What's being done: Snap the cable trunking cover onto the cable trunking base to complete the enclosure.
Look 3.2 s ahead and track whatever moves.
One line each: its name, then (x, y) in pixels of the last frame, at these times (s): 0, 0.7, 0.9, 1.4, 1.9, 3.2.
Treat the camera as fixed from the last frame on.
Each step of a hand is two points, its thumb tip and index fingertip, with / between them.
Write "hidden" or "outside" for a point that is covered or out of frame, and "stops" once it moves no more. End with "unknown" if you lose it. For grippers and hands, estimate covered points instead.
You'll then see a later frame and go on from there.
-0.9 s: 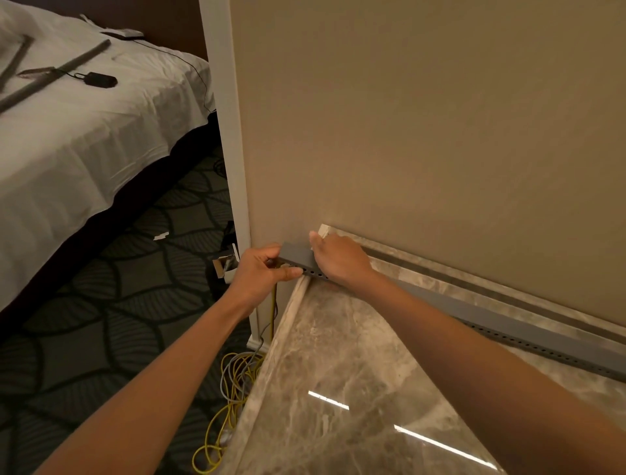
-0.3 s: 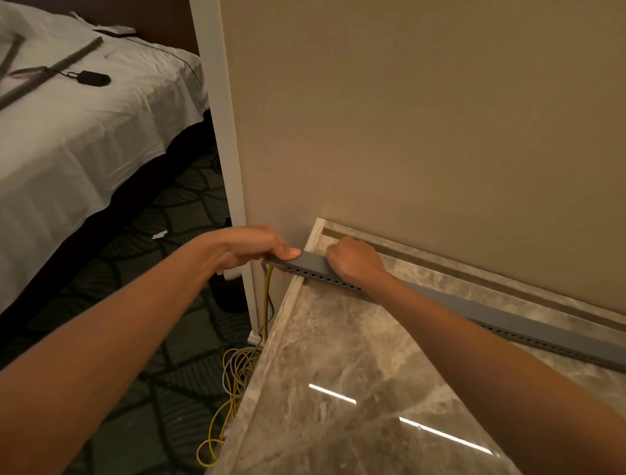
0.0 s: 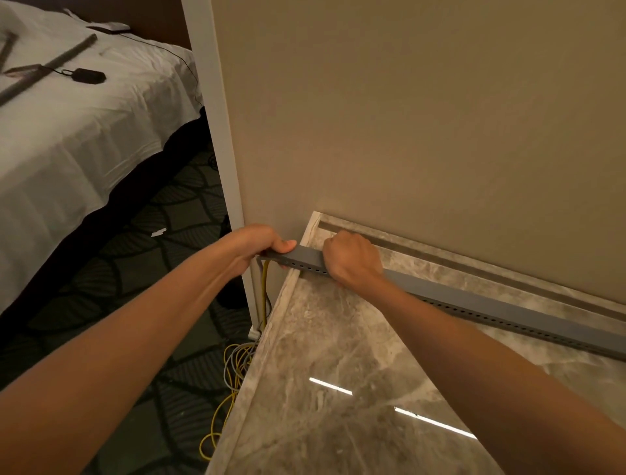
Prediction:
long grey cable trunking with cover: (465, 301) (514, 318) (516, 321) (553, 328) (556, 331) (580, 330)
left hand: (295, 248)/(292, 260) (381, 254)/(359, 274) (380, 256)/(368, 274) (391, 254)/(382, 275) (456, 278)/(448, 292) (513, 318)/(508, 297)
right hand: (336, 240)/(333, 252) (404, 258)/(408, 280) (408, 264)/(406, 275) (469, 276)/(477, 300) (472, 275)/(466, 288) (590, 340)/(585, 316)

